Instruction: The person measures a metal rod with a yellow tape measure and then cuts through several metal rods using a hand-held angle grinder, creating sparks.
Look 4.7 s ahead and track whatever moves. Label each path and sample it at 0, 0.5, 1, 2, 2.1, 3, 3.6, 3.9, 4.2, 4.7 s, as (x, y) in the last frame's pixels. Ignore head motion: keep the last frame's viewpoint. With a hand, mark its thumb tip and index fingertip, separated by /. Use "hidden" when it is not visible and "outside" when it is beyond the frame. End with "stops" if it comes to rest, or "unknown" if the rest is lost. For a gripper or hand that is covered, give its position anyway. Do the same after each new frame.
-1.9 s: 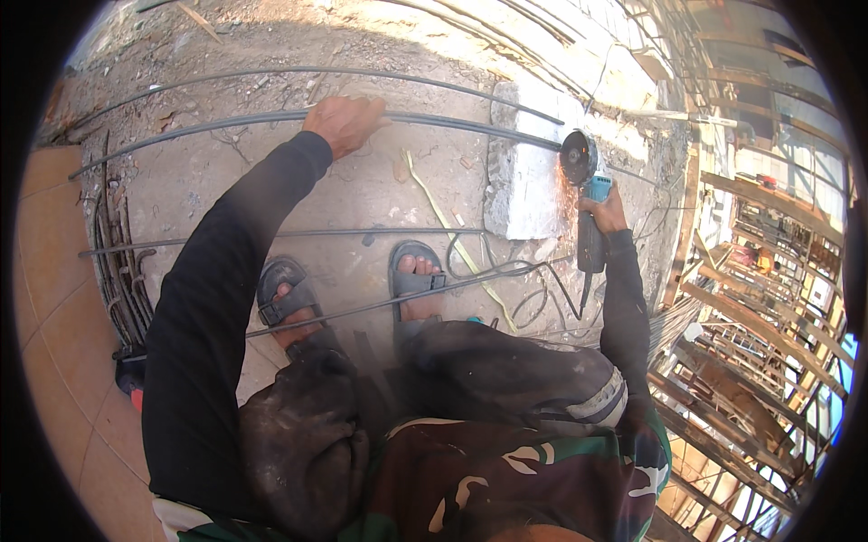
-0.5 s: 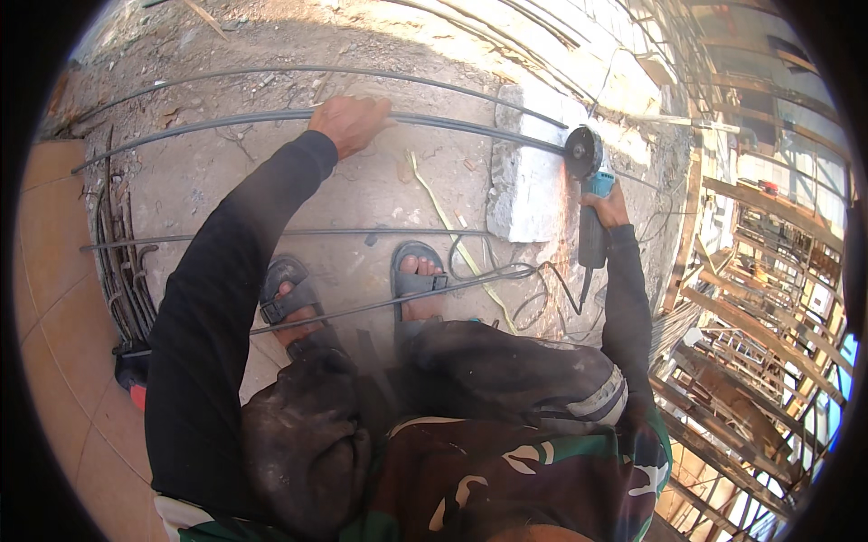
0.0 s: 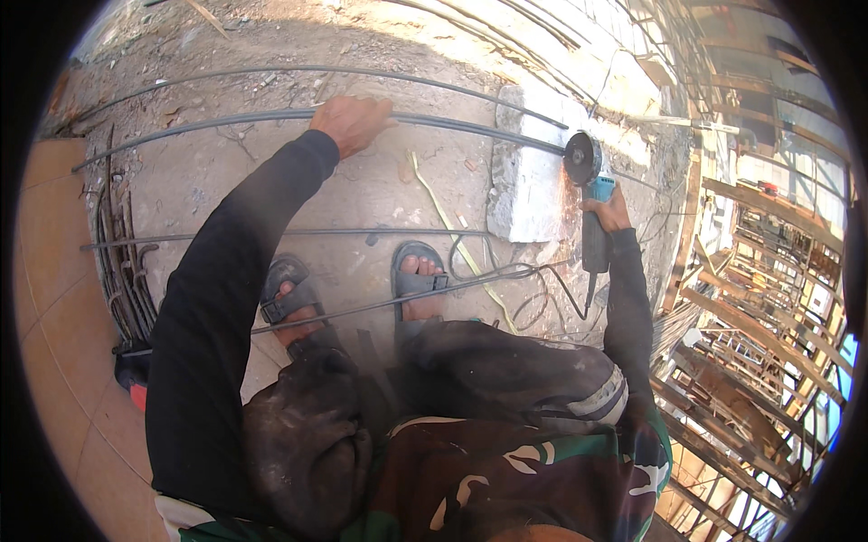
right hand: (583, 202)/(600, 181) (585, 204)/(600, 184) (586, 201)/(600, 180) (586, 200)/(597, 181) (586, 200)/(597, 182) (586, 200)/(597, 180) (586, 196)/(597, 177) (587, 200)/(597, 181) (587, 208)/(599, 189) (597, 212)/(594, 208)

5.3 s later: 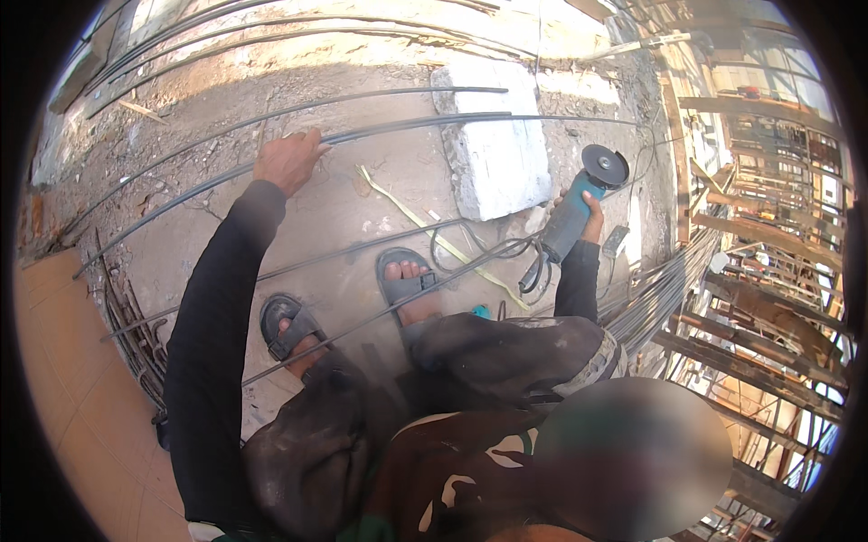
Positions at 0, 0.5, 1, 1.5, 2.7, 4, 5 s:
teal angle grinder: (578, 206) (580, 242) (563, 250) (560, 256) hidden (584, 252) (584, 252)
bundle of steel rods: (312, 144) (323, 141) (316, 139) (320, 140) (309, 151) (342, 128) (327, 132)
left hand: (322, 148)/(305, 145) (304, 150)/(289, 149) (301, 149)/(286, 148) (304, 150)/(289, 147) (328, 150)/(308, 147) (224, 186)/(194, 192) (211, 196)/(188, 209)
right hand: (586, 192)/(565, 190) (585, 239)/(568, 230) (565, 239)/(556, 237) (557, 244)/(553, 256) (384, 122)/(362, 134) (444, 88)/(406, 96) (423, 88)/(389, 102)

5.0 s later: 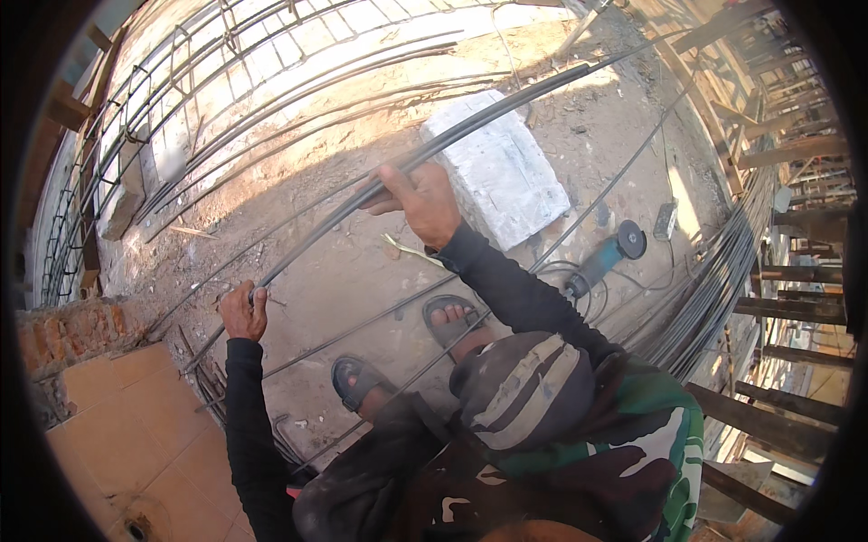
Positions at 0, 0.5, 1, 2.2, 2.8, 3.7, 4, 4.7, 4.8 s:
bundle of steel rods: (339, 217) (338, 232) (352, 243) (382, 241) (384, 237) (354, 241) (345, 262) (367, 243) (385, 230)
left hand: (267, 284)/(252, 296) (267, 295)/(248, 313) (292, 311)/(274, 328) (301, 308)/(279, 322) (294, 302)/(271, 316) (284, 317)/(268, 332) (287, 328)/(268, 348) (303, 322)/(282, 342) (312, 314)/(290, 332)
right hand: (387, 164)/(371, 181) (384, 182)/(374, 190) (397, 178)/(391, 194) (437, 212)/(439, 205) (434, 212)/(436, 207) (390, 216)/(393, 208) (399, 221)/(399, 214) (424, 196)/(426, 186) (443, 184)/(447, 176)

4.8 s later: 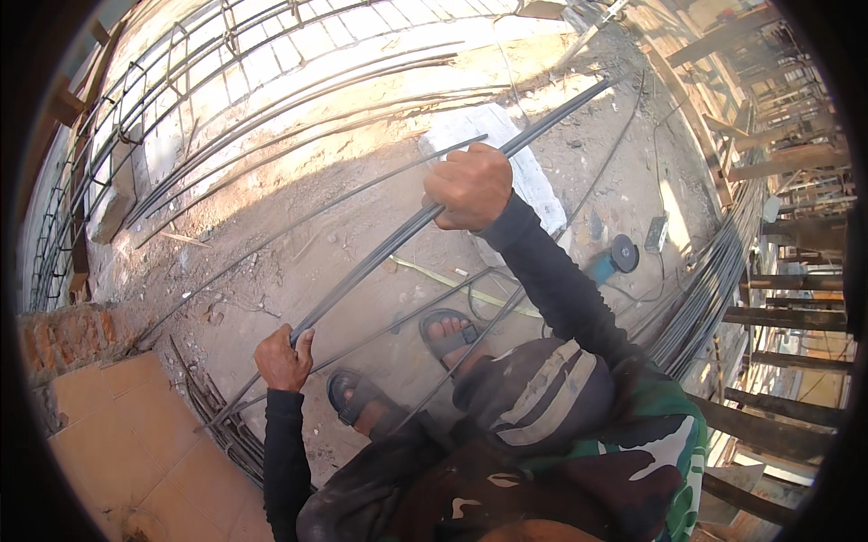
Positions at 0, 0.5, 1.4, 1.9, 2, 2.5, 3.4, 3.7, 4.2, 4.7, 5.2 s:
bundle of steel rods: (384, 248) (336, 266) (332, 247) (307, 252) (309, 252) (308, 260) (296, 268) (306, 263) (313, 251) (299, 251) (306, 236)
left hand: (308, 331)/(285, 349) (257, 367)/(233, 388) (280, 284)/(278, 278) (256, 289)/(258, 278) (256, 289)/(256, 278) (255, 295)/(252, 287) (239, 296)/(237, 296) (234, 303)/(233, 303) (229, 300)/(225, 307) (229, 299)/(228, 299) (246, 340)/(238, 328)
right hand: (443, 202)/(448, 195) (390, 225)/(393, 216) (418, 208)/(422, 194) (379, 209)/(373, 195) (369, 202)/(364, 188) (374, 178)/(378, 174) (365, 206)/(384, 202) (361, 207)/(388, 206) (349, 206)/(381, 207) (349, 191)/(377, 195) (387, 219)/(393, 209)

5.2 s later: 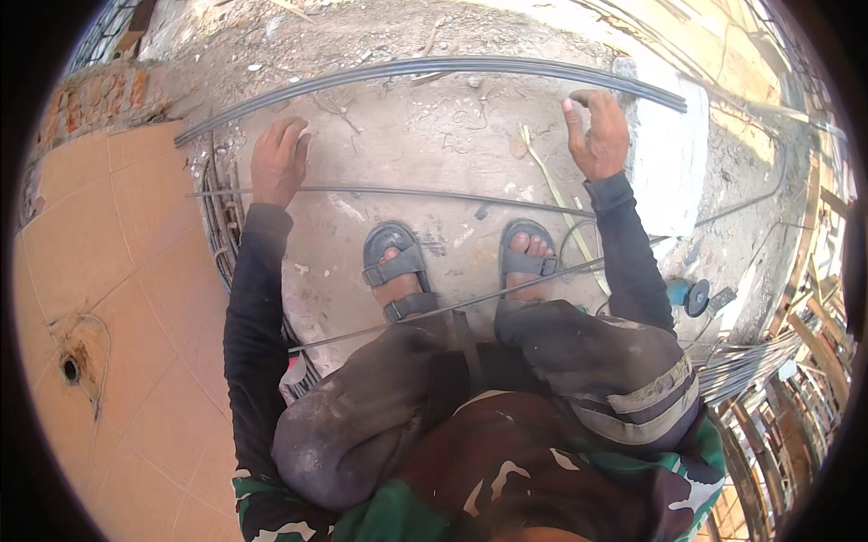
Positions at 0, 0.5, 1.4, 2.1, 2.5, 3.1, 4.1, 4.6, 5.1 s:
long steel rod: (586, 266) (615, 259) (630, 269) (741, 243) (711, 212) (789, 226) (672, 146) (644, 111) (627, 103)
left hand: (309, 138)/(308, 120) (445, 292)/(456, 273) (441, 314)/(452, 305) (381, 213)/(391, 193) (369, 162)/(371, 144) (396, 132)/(395, 105) (418, 121)/(414, 112) (409, 70)/(422, 64) (354, 97)/(346, 62)
right hand: (562, 107)/(574, 102) (534, 256)/(548, 244) (557, 287)/(566, 278) (607, 211)/(655, 207) (704, 197)/(724, 204) (822, 233)/(828, 238) (679, 140)/(692, 140) (681, 148)/(694, 146) (703, 190)/(715, 191)

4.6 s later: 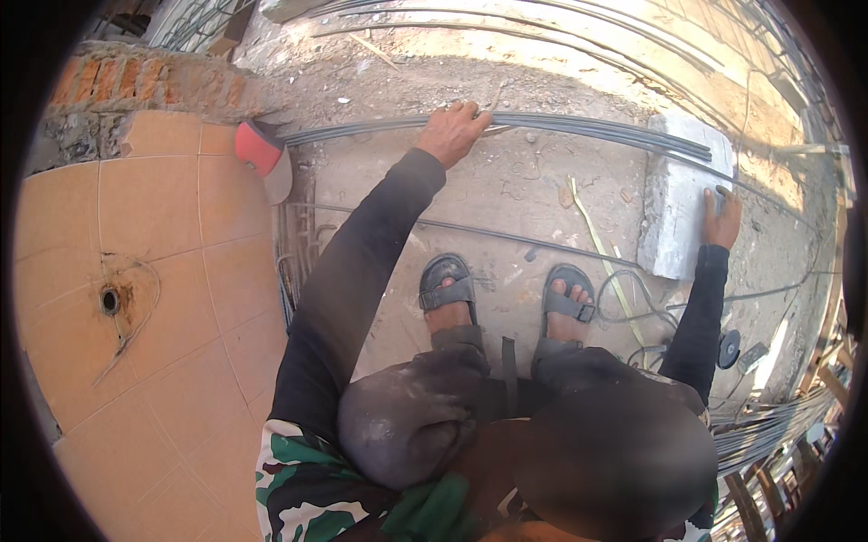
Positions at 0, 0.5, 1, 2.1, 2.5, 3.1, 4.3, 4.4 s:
long steel rod: (665, 154) (648, 147) (648, 147) (616, 158) (636, 159) (672, 170) (679, 154) (678, 154)
red and black cap: (263, 156) (263, 156) (239, 154) (254, 368) (349, 361) stops
left hand: (470, 124)/(480, 120) (424, 144)/(419, 112) (279, 176)/(249, 155) (281, 408)/(266, 378) (373, 261)/(373, 222) (400, 146)/(412, 111) (386, 133)/(390, 113) (383, 135)/(387, 115)
right hand: (707, 190)/(719, 187) (729, 228)/(742, 229) (629, 149)/(635, 119) (617, 161)/(612, 149) (583, 159)/(579, 147) (643, 228)/(664, 210) (721, 172)/(738, 175) (717, 166)/(734, 167)

